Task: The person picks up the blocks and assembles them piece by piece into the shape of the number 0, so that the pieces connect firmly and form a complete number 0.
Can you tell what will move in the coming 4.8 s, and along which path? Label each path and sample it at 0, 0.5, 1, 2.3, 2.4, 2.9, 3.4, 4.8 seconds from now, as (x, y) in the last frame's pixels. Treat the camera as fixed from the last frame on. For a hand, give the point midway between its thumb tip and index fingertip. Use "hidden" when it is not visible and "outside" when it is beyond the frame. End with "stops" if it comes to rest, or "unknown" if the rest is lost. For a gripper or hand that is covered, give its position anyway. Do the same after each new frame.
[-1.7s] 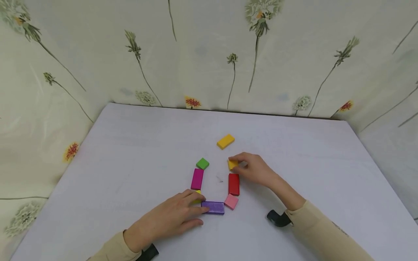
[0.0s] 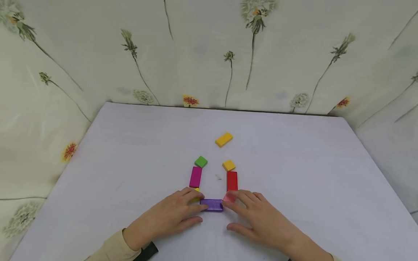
long orange-yellow rectangular block: (224, 139) (224, 139) (224, 139) (224, 139) (224, 139) (225, 139) (225, 139) (214, 149)
left hand: (213, 212) (213, 212) (217, 199) (216, 141) (218, 141) (226, 140) (229, 141) (219, 148)

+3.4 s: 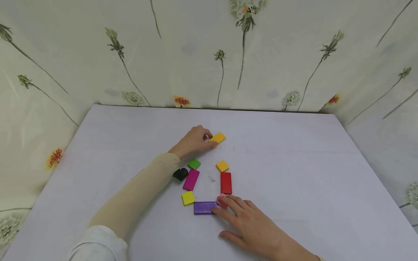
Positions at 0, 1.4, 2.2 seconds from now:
long orange-yellow rectangular block: (217, 139) (207, 150) (208, 157)
left hand: (222, 141) (212, 148) (213, 155)

